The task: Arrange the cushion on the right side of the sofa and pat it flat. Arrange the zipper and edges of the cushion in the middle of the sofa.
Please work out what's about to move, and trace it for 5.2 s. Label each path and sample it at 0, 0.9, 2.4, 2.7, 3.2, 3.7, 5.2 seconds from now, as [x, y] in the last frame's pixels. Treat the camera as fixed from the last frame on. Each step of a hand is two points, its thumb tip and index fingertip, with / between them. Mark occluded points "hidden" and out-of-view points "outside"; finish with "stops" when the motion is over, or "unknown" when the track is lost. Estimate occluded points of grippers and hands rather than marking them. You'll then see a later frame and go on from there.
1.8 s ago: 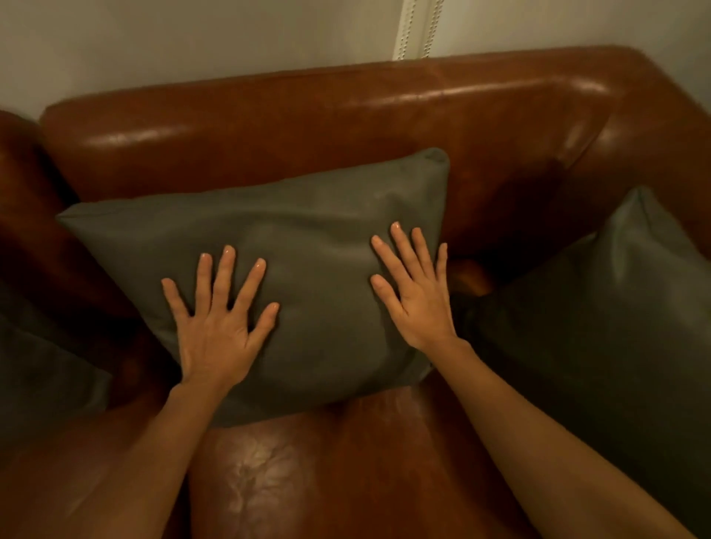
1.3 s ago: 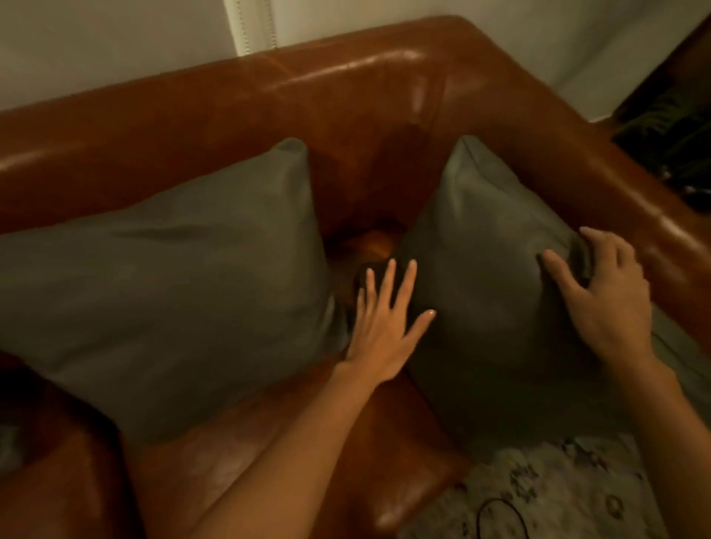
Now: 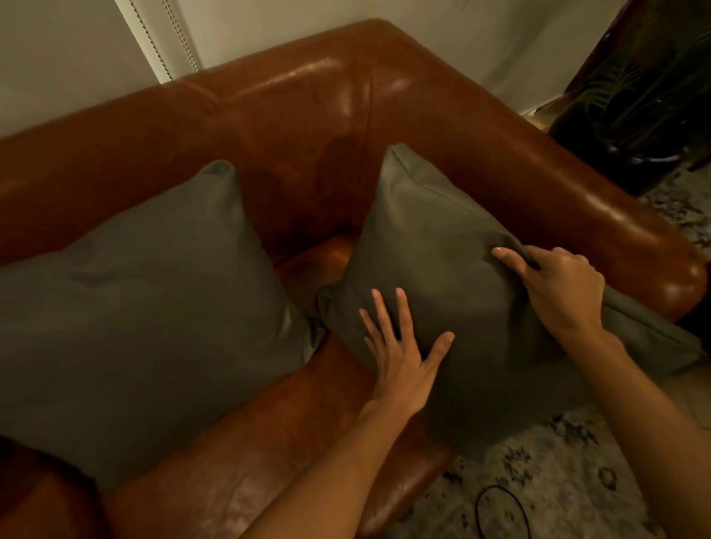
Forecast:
gray-green square cushion: [139, 328] [139, 328] [139, 328] [143, 324] [148, 326] [132, 336] [22, 400]
gray-green square cushion: [478, 317] [475, 315] [337, 327] [337, 327] [337, 327] [337, 327] hidden
left hand: [447, 333]/[395, 290] [406, 299]/[380, 267] [168, 334]/[138, 299] [66, 369]/outside [39, 391]/outside [43, 387]/outside outside
right hand: [501, 245]/[516, 267] [448, 288]/[453, 244] [284, 280]/[276, 249] [179, 321]/[164, 279] [177, 324]/[227, 245] [170, 324]/[219, 252] outside

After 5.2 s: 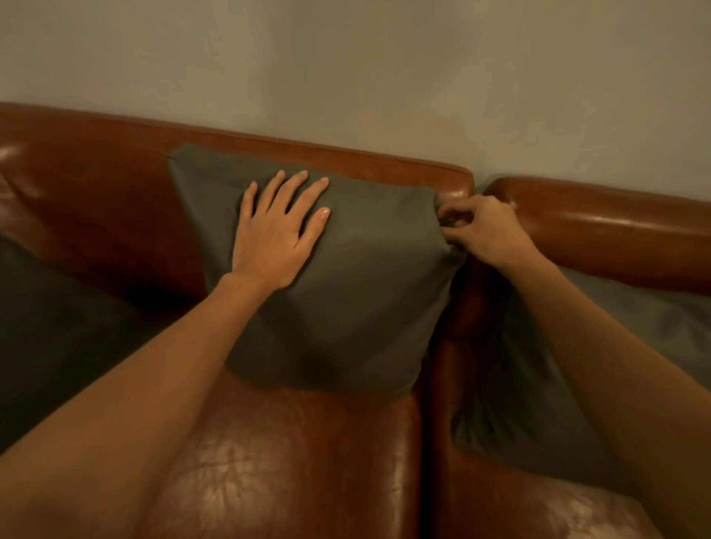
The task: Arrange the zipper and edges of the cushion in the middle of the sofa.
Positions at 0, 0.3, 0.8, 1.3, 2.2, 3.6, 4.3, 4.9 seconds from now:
gray-green square cushion: [328, 278] [320, 284] [320, 279] [313, 281] [320, 276] [321, 274] [319, 277] [336, 236]
left hand: [320, 211]/[319, 182] [319, 221]/[316, 190] [299, 222]/[298, 194] [289, 222]/[290, 192] [313, 197]/[306, 181] [227, 169]/[234, 162] [203, 168]/[169, 174] [137, 222]/[147, 244]
right hand: [436, 231]/[437, 217] [435, 233]/[429, 225] [476, 197]/[476, 194] [437, 210]/[434, 200] [449, 212]/[442, 194] [368, 161]/[367, 161] [218, 232]/[246, 174] [428, 132]/[417, 151]

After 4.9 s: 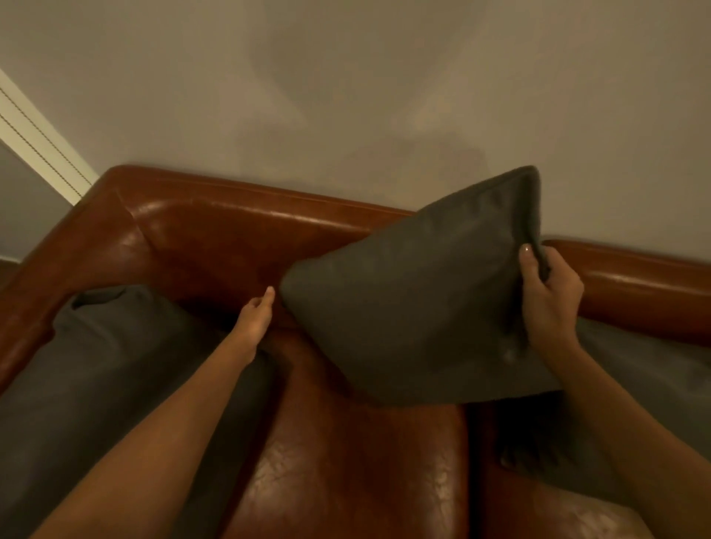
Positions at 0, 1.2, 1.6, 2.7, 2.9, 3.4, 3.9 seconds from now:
gray-green square cushion: [433, 306] [391, 359] [398, 363] [421, 347] [426, 348] [426, 357] [441, 354]
left hand: [271, 285]/[266, 296] [332, 265]/[322, 280] [340, 284]/[340, 289] [479, 325]/[462, 248] [493, 335]/[475, 256] [514, 366]/[500, 285] [523, 358]/[500, 274]
right hand: [525, 248]/[516, 260] [346, 269]/[343, 259] [351, 280]/[354, 266] [493, 272]/[489, 270] [490, 287]/[487, 284] [496, 325]/[501, 327] [558, 279]/[551, 282]

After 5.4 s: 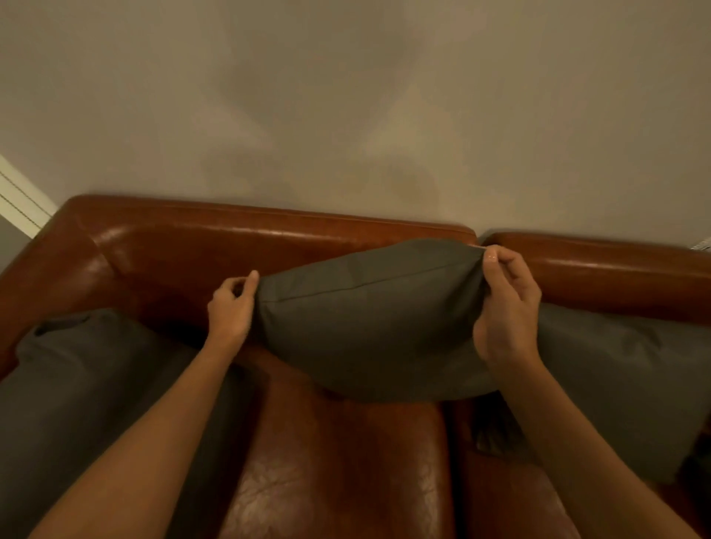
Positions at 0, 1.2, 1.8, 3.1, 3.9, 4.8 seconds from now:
gray-green square cushion: [383, 322] [396, 349] [407, 367] [407, 375] [409, 376] [404, 365]
left hand: [254, 269]/[253, 276] [315, 280]/[320, 279] [328, 314]/[339, 320] [325, 298]/[336, 290] [321, 283]/[321, 289] [316, 310]/[311, 307]
right hand: [490, 251]/[480, 255] [364, 313]/[374, 287] [316, 335]/[340, 279] [331, 301]/[348, 299] [333, 298]/[335, 303] [341, 279]/[341, 282]

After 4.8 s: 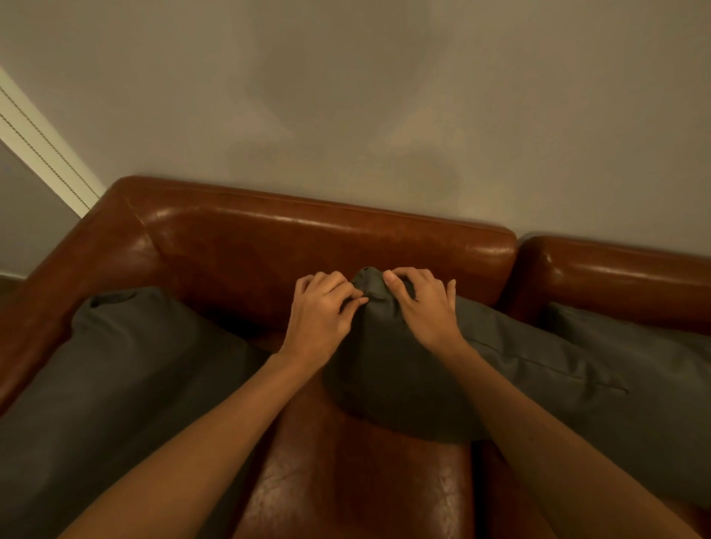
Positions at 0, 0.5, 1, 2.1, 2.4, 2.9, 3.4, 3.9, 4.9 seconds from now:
gray-green square cushion: [450, 361] [448, 363] [416, 346] [416, 335] [416, 325] [416, 337] [414, 346] [419, 315] [408, 339]
left hand: [362, 300]/[358, 297] [375, 281]/[360, 261] [329, 262]/[324, 248] [408, 328]/[409, 293] [405, 315]/[407, 279] [457, 325]/[461, 289] [482, 304]/[456, 264] [378, 256]/[355, 242] [325, 264]/[322, 276]
right hand: [390, 271]/[386, 274] [412, 262]/[393, 278] [493, 328]/[504, 305] [433, 320]/[447, 288] [430, 311]/[441, 282] [458, 383]/[504, 366] [478, 380]/[480, 378] [485, 301]/[484, 300] [515, 301]/[515, 304]

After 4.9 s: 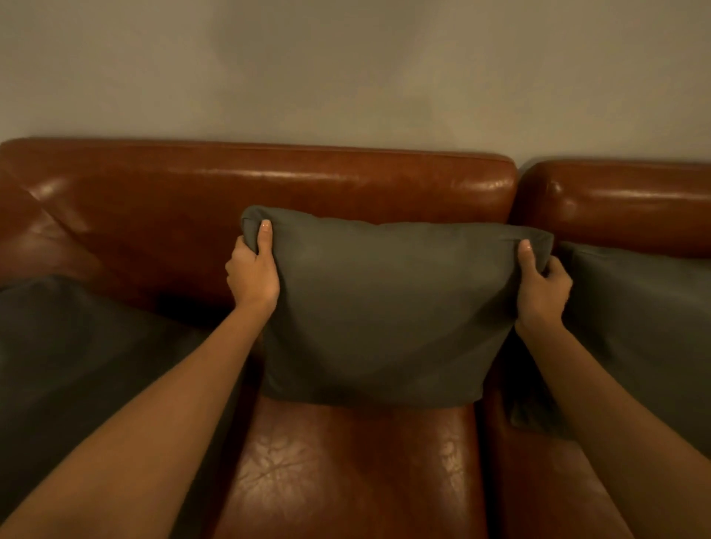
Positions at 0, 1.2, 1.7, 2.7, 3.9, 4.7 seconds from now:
gray-green square cushion: [383, 306] [392, 301] [392, 307] [393, 306] [386, 302] [390, 327]
left hand: [264, 220]/[268, 237] [337, 241]/[319, 204] [372, 266]/[361, 233] [380, 350]/[385, 321] [310, 364]/[282, 347] [291, 277]/[272, 274]
right hand: [518, 243]/[519, 248] [446, 249]/[453, 218] [430, 254]/[444, 228] [405, 344]/[410, 316] [458, 376]/[486, 371] [505, 289]/[506, 289]

